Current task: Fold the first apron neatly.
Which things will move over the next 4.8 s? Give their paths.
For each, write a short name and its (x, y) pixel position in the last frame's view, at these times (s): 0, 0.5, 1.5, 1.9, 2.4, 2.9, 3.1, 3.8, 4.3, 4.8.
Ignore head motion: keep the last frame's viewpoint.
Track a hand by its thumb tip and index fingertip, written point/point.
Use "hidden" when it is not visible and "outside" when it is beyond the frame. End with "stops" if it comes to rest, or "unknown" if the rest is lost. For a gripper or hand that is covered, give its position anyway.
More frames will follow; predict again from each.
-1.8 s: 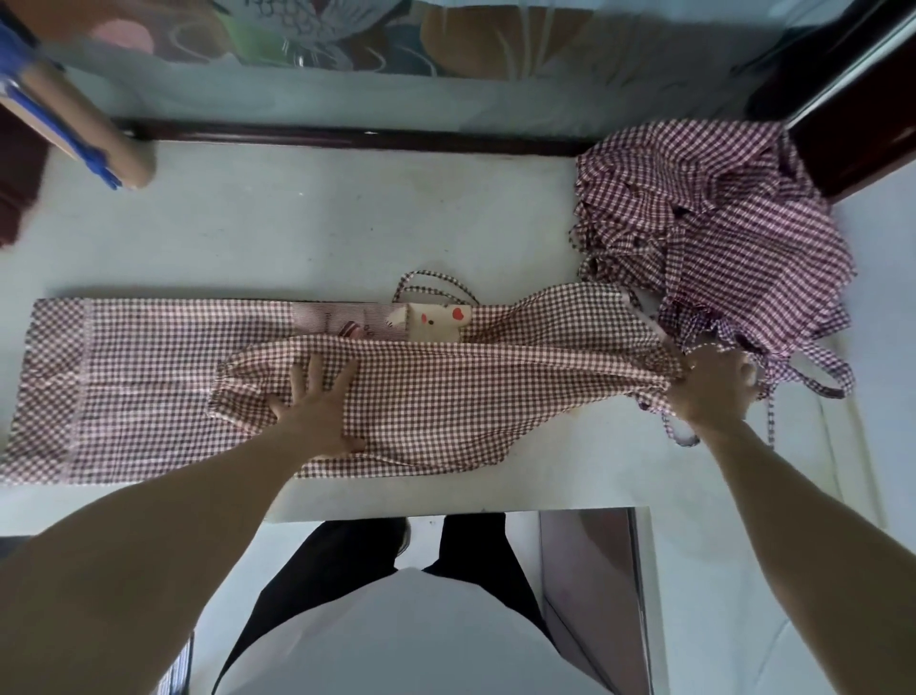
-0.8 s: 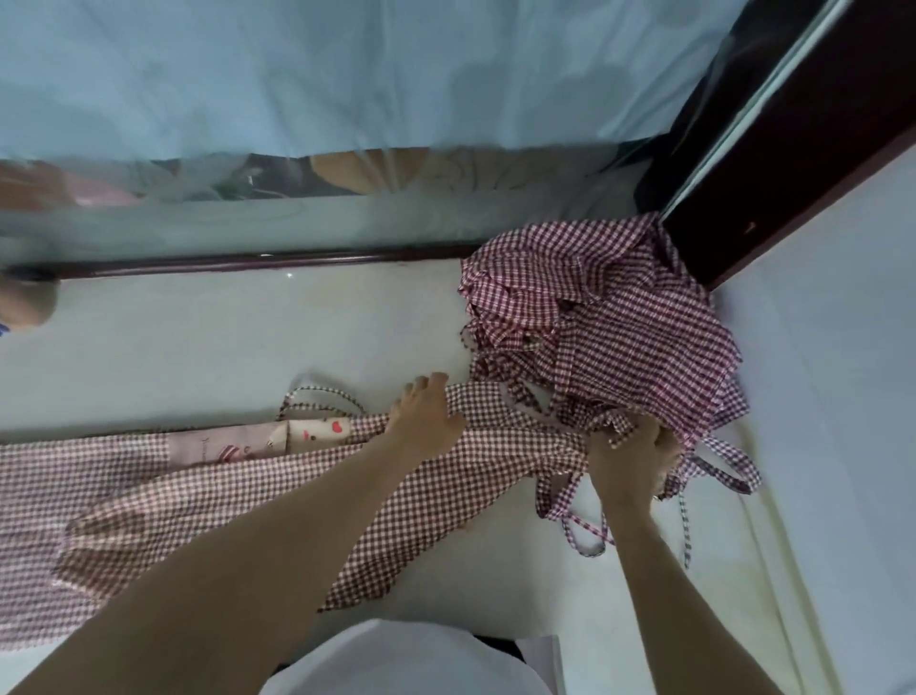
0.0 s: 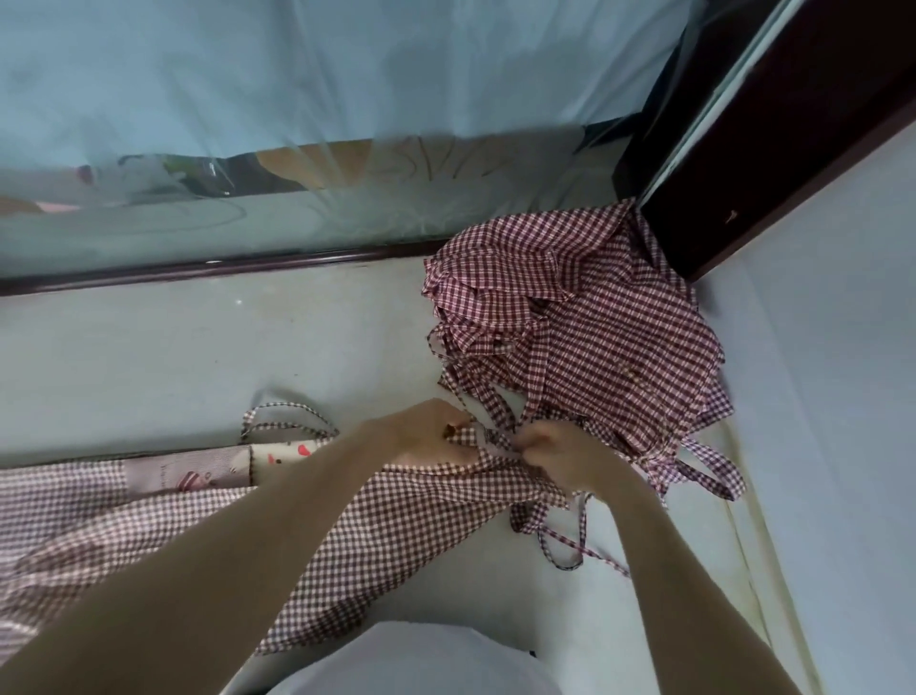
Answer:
brown and white checked apron: (343, 537) (342, 561) (349, 593) (349, 619) (363, 635) (324, 605) (311, 597) (316, 554) (320, 547) (269, 530)
left hand: (480, 454)/(475, 431) (482, 501)/(482, 480) (500, 537)/(529, 511) (536, 562)/(550, 546) (540, 534)/(552, 517) (481, 532)/(467, 499) (445, 522)/(435, 504) (435, 447)/(416, 467) (417, 450)/(418, 446) (401, 535)/(391, 487)
right hand: (525, 449)/(512, 447) (491, 465)/(490, 471) (562, 543)/(558, 537) (581, 534)/(560, 519) (564, 500)/(570, 513) (605, 501)/(615, 481) (608, 498)/(619, 477) (514, 471)/(527, 473) (531, 484)/(538, 488) (534, 475)/(542, 473)

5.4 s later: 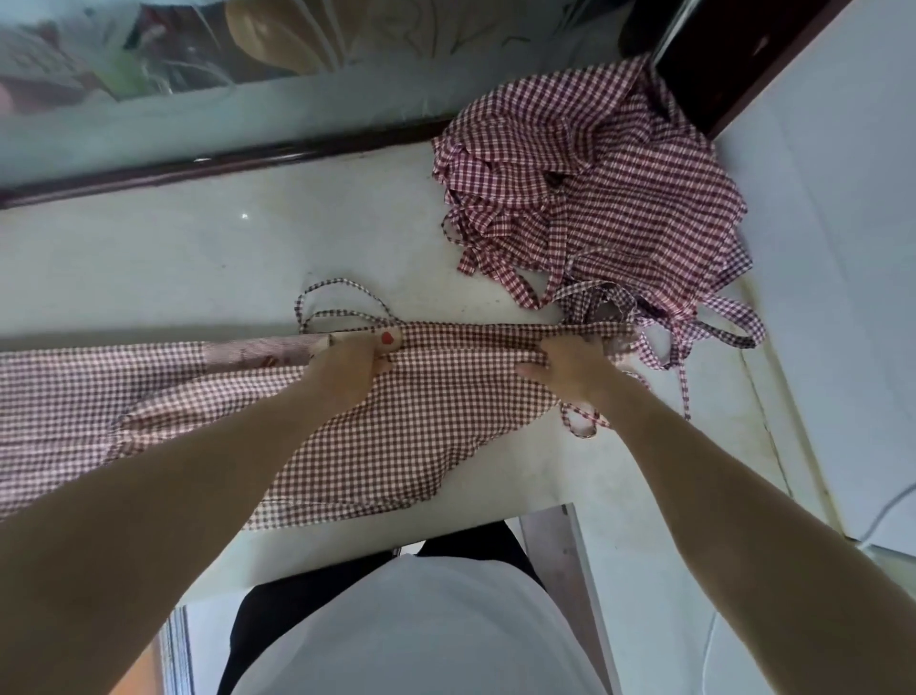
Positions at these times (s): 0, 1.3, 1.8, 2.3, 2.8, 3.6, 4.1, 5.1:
brown and white checked apron: (318, 437) (313, 420) (314, 429) (316, 429) (310, 426) (316, 420) (310, 424) (300, 428)
left hand: (385, 358)/(381, 350) (405, 430)/(396, 361) (416, 435)/(405, 364) (419, 443)/(405, 365) (417, 447)/(401, 365) (416, 446)/(401, 363) (418, 445)/(402, 362) (288, 404)/(263, 371)
right hand: (514, 363)/(538, 371) (508, 361)/(524, 347) (485, 446)/(491, 384) (495, 416)/(509, 402) (621, 301)/(627, 312) (628, 258)/(637, 272) (712, 160)/(721, 165) (462, 336)/(470, 316)

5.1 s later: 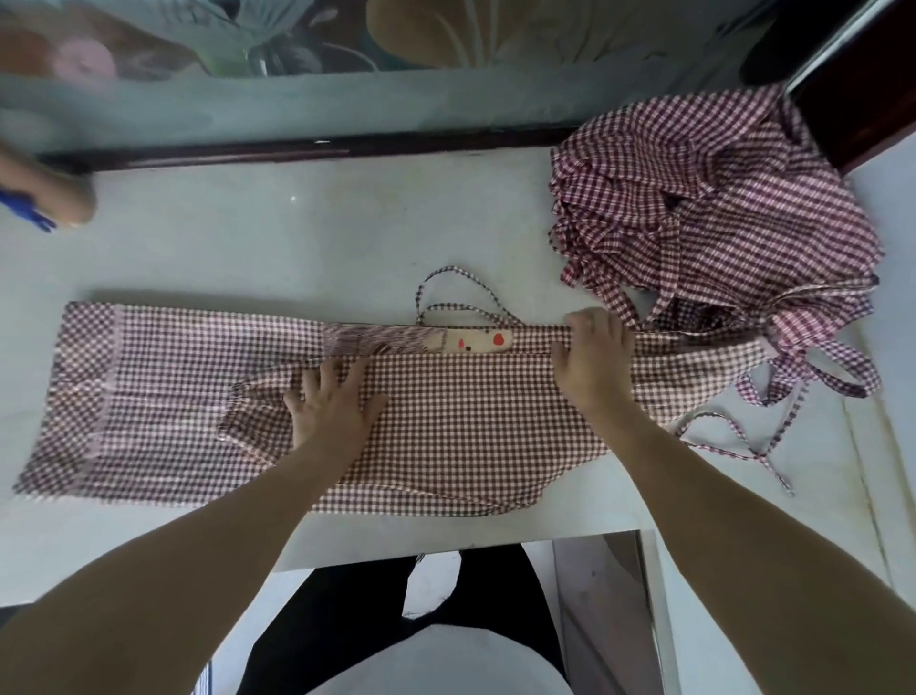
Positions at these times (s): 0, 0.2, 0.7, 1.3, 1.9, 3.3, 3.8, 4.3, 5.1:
brown and white checked apron: (394, 416) (392, 414) (390, 418) (375, 431) (348, 429) (331, 434) (316, 413) (325, 403) (343, 383)
left hand: (385, 390)/(361, 355) (375, 372)/(350, 342) (365, 383)/(357, 351) (301, 348)/(293, 350) (329, 473)/(338, 449) (333, 544)/(324, 471) (221, 447)/(242, 436) (225, 398)/(215, 404) (230, 364)/(224, 364)
right hand: (562, 345)/(572, 326) (490, 328)/(496, 320) (416, 365)/(426, 335) (407, 348)/(425, 364) (385, 387)/(388, 384) (433, 500)/(421, 467) (419, 444)/(424, 434) (435, 390)/(450, 391) (442, 342)/(451, 313)

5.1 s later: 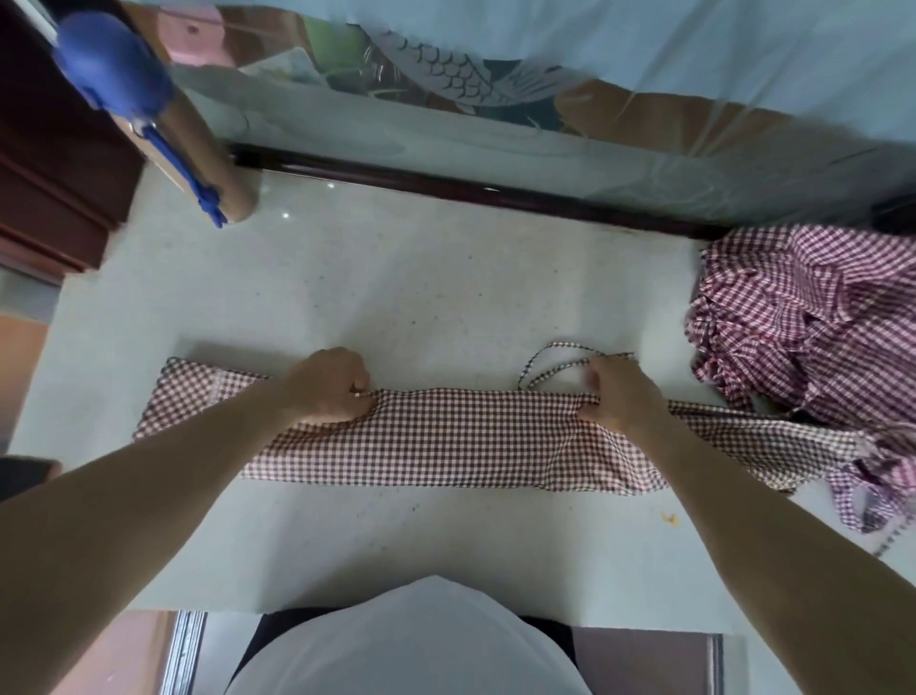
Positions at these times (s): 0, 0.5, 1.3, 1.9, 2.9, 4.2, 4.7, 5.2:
brown and white checked apron: (479, 437) (473, 478) (476, 499) (476, 497) (507, 511) (555, 522) (511, 507) (508, 500)
right hand: (577, 413)/(592, 387) (573, 450)/(586, 441) (554, 477)/(574, 459) (648, 557)/(665, 554) (800, 514)/(786, 533) outside (644, 535)/(661, 489) (722, 522)/(735, 486)

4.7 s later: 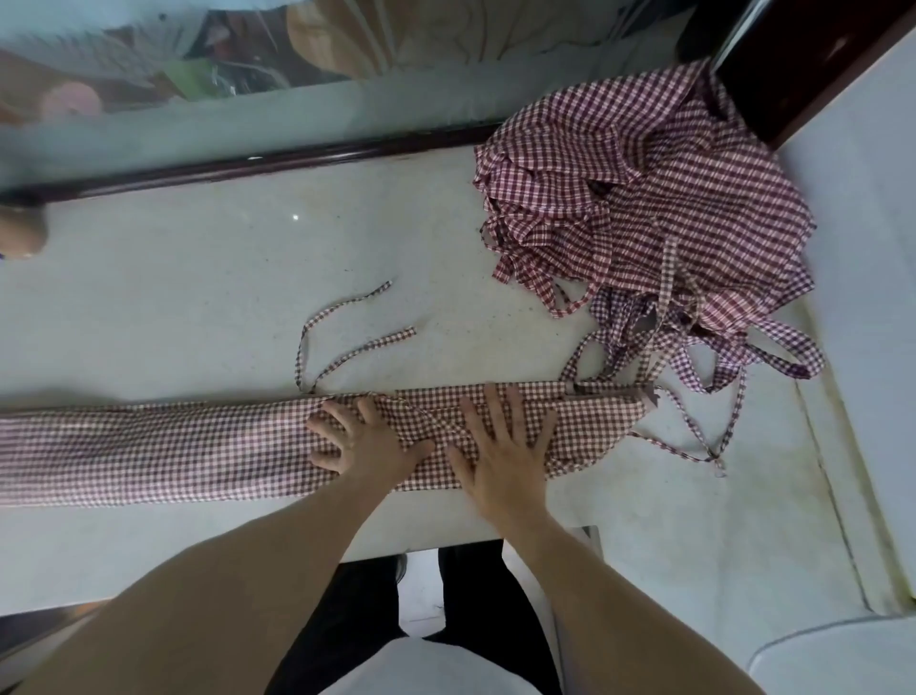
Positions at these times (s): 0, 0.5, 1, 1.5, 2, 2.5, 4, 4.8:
brown and white checked apron: (298, 447) (298, 442) (273, 442) (249, 447) (254, 449) (267, 443) (278, 440) (282, 442)
left hand: (434, 438)/(356, 397) (409, 427)/(356, 387) (285, 465)/(294, 426) (105, 438)/(101, 397) (29, 451)/(6, 418) (8, 454)/outside (68, 460)/(65, 456) (141, 474)/(146, 451)
right hand: (453, 446)/(472, 397) (539, 415)/(557, 376) (288, 455)/(286, 402) (269, 448)/(290, 398) (150, 466)/(172, 413) (140, 473)/(154, 426) (104, 428)/(122, 421) (142, 435)/(132, 431)

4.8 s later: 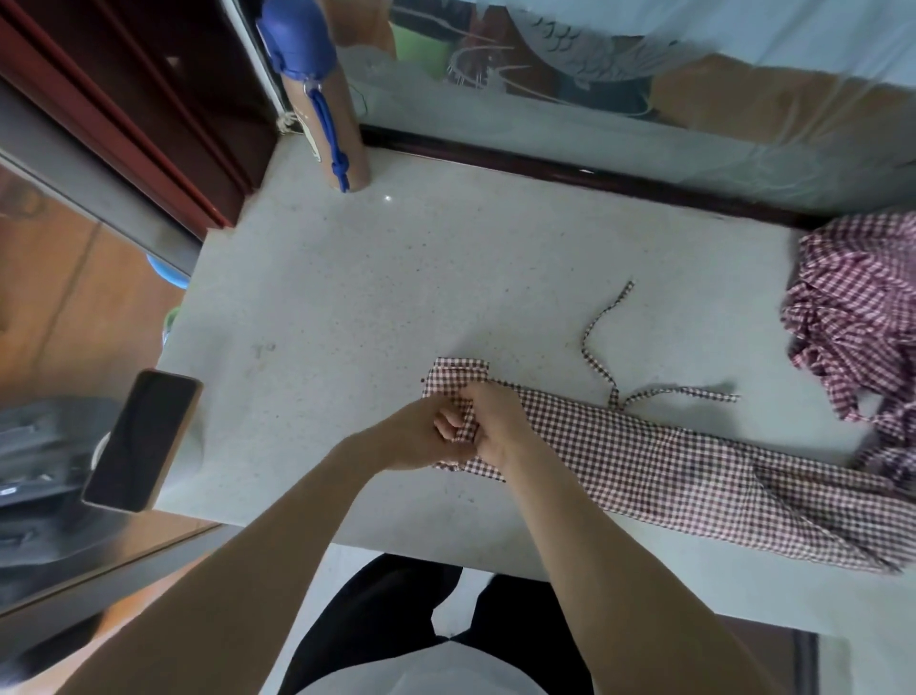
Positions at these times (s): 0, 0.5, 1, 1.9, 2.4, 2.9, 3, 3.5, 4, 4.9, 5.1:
brown and white checked apron: (644, 470) (657, 470) (692, 487) (727, 501) (680, 494) (696, 506) (699, 506) (709, 505) (709, 498) (753, 520) (762, 527)
left hand: (473, 449)/(463, 424) (461, 430)/(416, 416) (494, 451)/(486, 423) (545, 469)/(517, 467) (486, 445)/(466, 434) (537, 477)/(524, 463) (536, 469)/(504, 454) (563, 478)/(524, 464) (560, 473)/(548, 477) (638, 489)/(592, 467) (665, 504)/(610, 498)
right hand: (457, 406)/(451, 400) (491, 416)/(514, 376) (467, 408)/(488, 409) (558, 446)/(600, 431) (514, 470)/(515, 443) (533, 453)/(552, 440) (538, 463)/(565, 433) (566, 492)/(565, 440) (586, 430)/(618, 411) (656, 452)/(672, 453) (675, 475)/(709, 483)

